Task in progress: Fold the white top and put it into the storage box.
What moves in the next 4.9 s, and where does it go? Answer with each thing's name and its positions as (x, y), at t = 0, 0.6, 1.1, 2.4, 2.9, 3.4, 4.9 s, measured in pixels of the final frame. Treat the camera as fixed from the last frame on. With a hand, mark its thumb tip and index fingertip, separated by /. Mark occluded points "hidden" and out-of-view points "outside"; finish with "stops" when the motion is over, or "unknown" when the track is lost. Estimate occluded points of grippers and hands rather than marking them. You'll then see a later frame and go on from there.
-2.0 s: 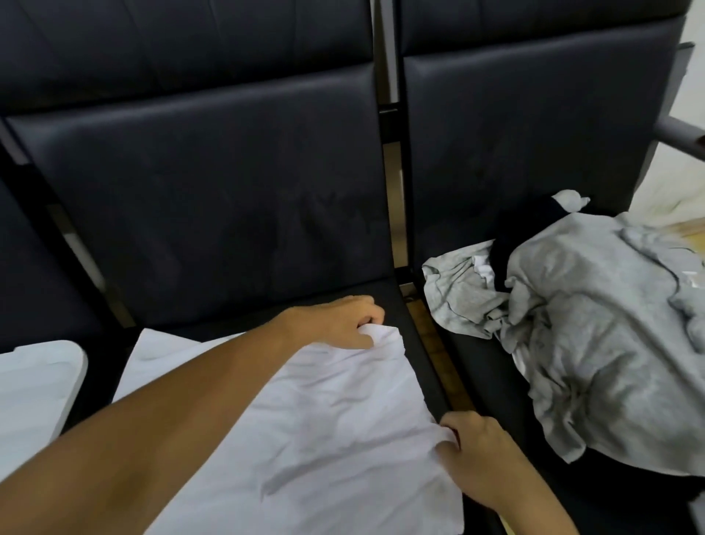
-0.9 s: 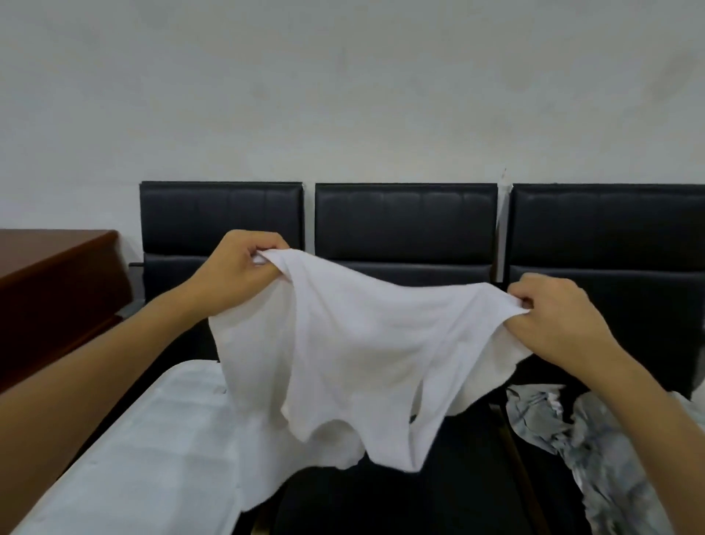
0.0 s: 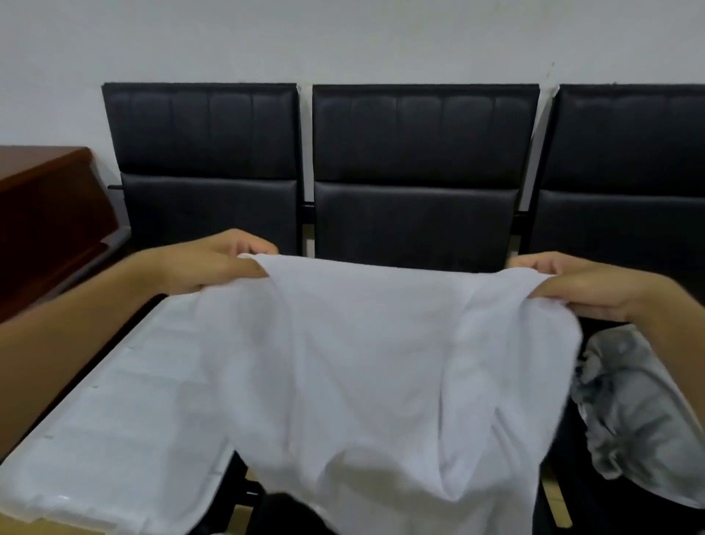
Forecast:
white top: (386, 386) (389, 395) (385, 427) (377, 399) (360, 441) outside hidden
left hand: (280, 274)/(277, 288) (320, 328)/(318, 322) (327, 439)/(320, 438) (334, 350)/(341, 357) (369, 396)/(379, 394) outside (354, 417)/(358, 416)
right hand: (511, 312)/(515, 303) (472, 342)/(463, 340) (469, 446)/(475, 439) (358, 433)/(359, 429) (390, 436)/(393, 419) outside (358, 424)/(356, 426)

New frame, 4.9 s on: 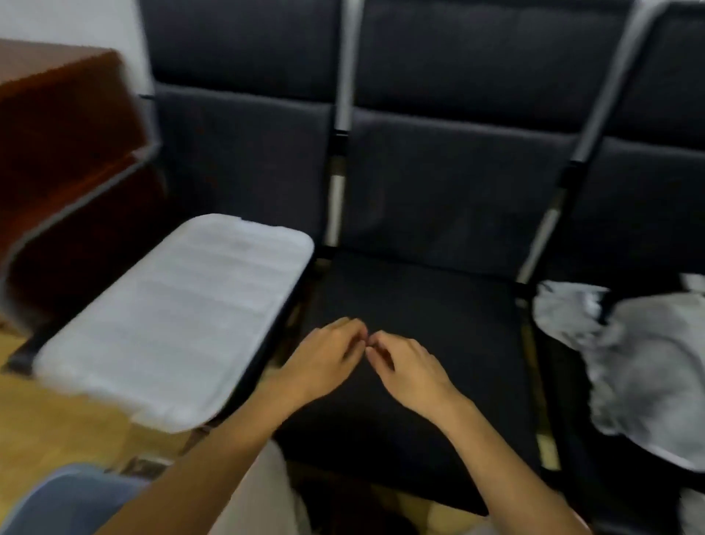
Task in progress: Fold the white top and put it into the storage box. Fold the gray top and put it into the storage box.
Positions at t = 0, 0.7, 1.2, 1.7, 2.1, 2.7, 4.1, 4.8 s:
gray top: (652, 375) (682, 381) (687, 379) (659, 315) (468, 303) (355, 301) (374, 356) (374, 338)
left hand: (362, 343)/(366, 343) (586, 388)/(595, 391) (566, 371)/(576, 372) (659, 313)/(636, 254) (446, 246)/(454, 261) (419, 176)/(432, 181) (317, 408)/(307, 407) (495, 343)/(488, 344)
right hand: (365, 349)/(363, 352) outside outside outside/(672, 189) (635, 146)/(611, 149) (424, 219)/(434, 162) (450, 401)/(460, 420) (488, 372)/(503, 369)

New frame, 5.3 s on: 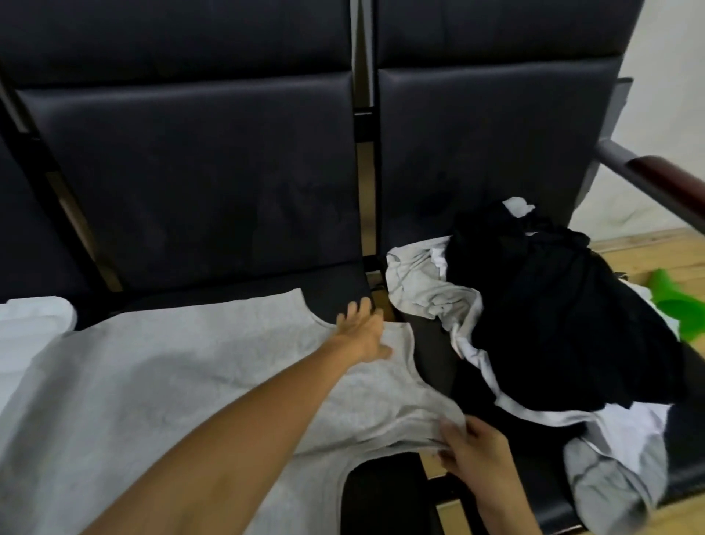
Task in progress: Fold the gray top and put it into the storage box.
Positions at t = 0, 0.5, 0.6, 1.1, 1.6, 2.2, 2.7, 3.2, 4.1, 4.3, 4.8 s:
gray top: (198, 397) (296, 431) (272, 431) (226, 436) (222, 442) outside (91, 524) (199, 448) (233, 506) (252, 506) (220, 522)
left hand: (390, 346)/(379, 316) (422, 291)/(424, 293) (409, 278)/(416, 285) (304, 336)/(336, 325) (261, 318)/(261, 320) unknown
right hand: (442, 423)/(437, 428) (492, 405)/(498, 412) (483, 390)/(487, 393) (342, 433)/(354, 417) (375, 420)/(384, 434) (175, 211)/(184, 233) (212, 285)/(229, 292) (272, 274)/(278, 272) (336, 483)/(357, 469) (358, 474)/(368, 489) (220, 533)/outside

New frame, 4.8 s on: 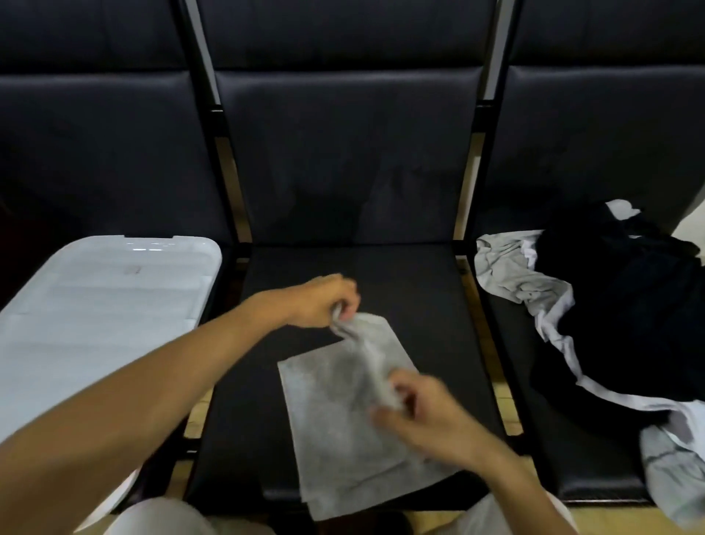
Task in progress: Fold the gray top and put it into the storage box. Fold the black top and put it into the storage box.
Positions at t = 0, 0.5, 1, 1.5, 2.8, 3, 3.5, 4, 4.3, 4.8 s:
gray top: (358, 414) (357, 440) outside outside hidden hidden hidden hidden hidden hidden
black top: (639, 314) (639, 314) (639, 314) (639, 314) (639, 314) (639, 314) (664, 282) (509, 261) (435, 263) (323, 240)
left hand: (333, 317)/(343, 323) (360, 372)/(377, 363) outside outside (528, 362)/(533, 354) (587, 373)/(592, 362) (676, 352)/(647, 268) (589, 208)/(567, 215) (334, 144)/(356, 145) outside
right hand: (371, 415)/(382, 417) (383, 426)/(395, 407) (68, 463)/(29, 474) outside (548, 357)/(563, 340) (620, 389)/(644, 355) outside outside outside (578, 111)/(562, 154)

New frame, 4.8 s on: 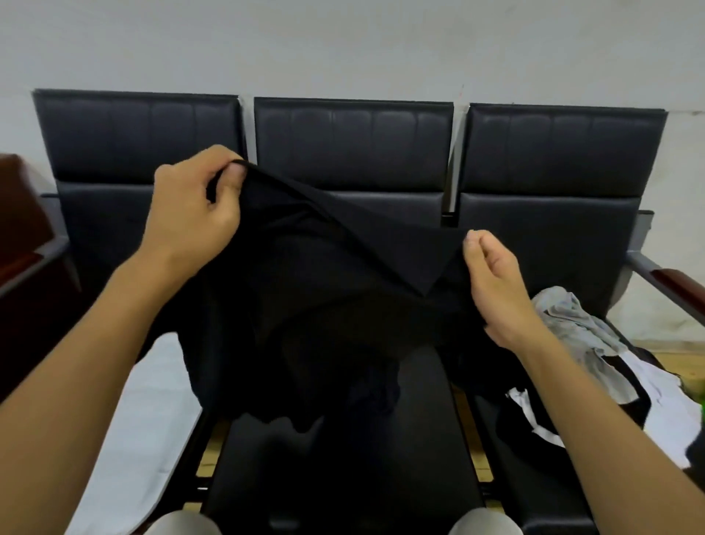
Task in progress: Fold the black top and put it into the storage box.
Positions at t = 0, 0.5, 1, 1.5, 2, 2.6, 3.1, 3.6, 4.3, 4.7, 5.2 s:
black top: (331, 303) (302, 407) (327, 376) (342, 340) (328, 351) (339, 320) (315, 318) (345, 218) (311, 282) (345, 341) (308, 340)
left hand: (236, 164)/(254, 183) (336, 268)/(338, 279) (241, 299)/(244, 300) (186, 203)/(195, 213) (245, 192)/(246, 213) (192, 159)/(176, 176) (151, 182)/(150, 188) (149, 111)/(150, 120) (125, 147)/(115, 182) (357, 240)/(363, 203) (265, 128)/(261, 139)
right hand: (459, 238)/(452, 256) (305, 306)/(300, 297) (404, 247)/(400, 275) (424, 252)/(412, 290) (344, 247)/(317, 281) (436, 252)/(451, 287) (447, 275)/(449, 282) (510, 152)/(524, 189) (449, 149)/(433, 175) (305, 181)/(316, 207) (364, 366)/(367, 372)

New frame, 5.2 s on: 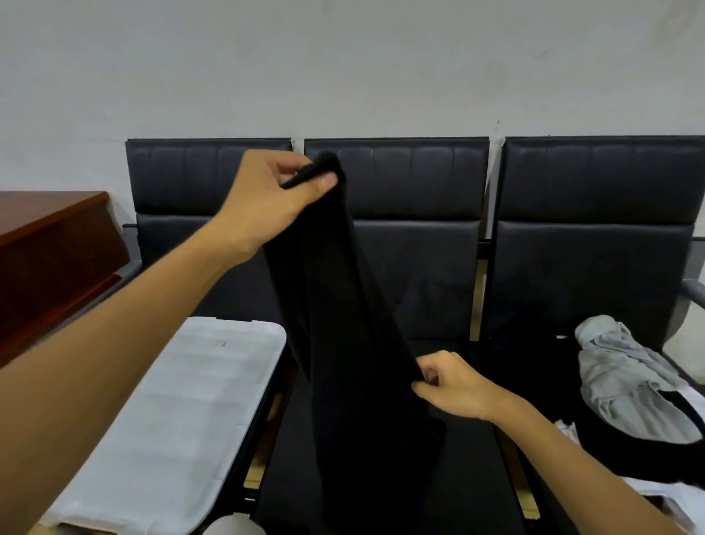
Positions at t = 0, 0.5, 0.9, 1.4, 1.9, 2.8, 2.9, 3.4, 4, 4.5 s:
black top: (358, 359) (309, 353) (325, 366) (343, 355) (385, 286) (389, 408) (388, 398) (419, 407) (449, 412) (463, 408)
left hand: (333, 179)/(330, 187) (323, 173)/(322, 181) (283, 181)/(282, 188) (252, 220)/(259, 219) (266, 252)/(253, 254) (413, 438)/(410, 429) (434, 419)/(432, 412) (493, 388)/(486, 392) (514, 389)/(522, 375) (526, 371)/(526, 366)
right hand: (407, 386)/(411, 392) (329, 370)/(334, 342) (384, 347)/(372, 341) (474, 304)/(462, 299) (505, 273)/(517, 290) (460, 414)/(481, 396) (469, 415)/(491, 397) (507, 407)/(513, 412) (552, 413)/(557, 422) (576, 403)/(572, 447)

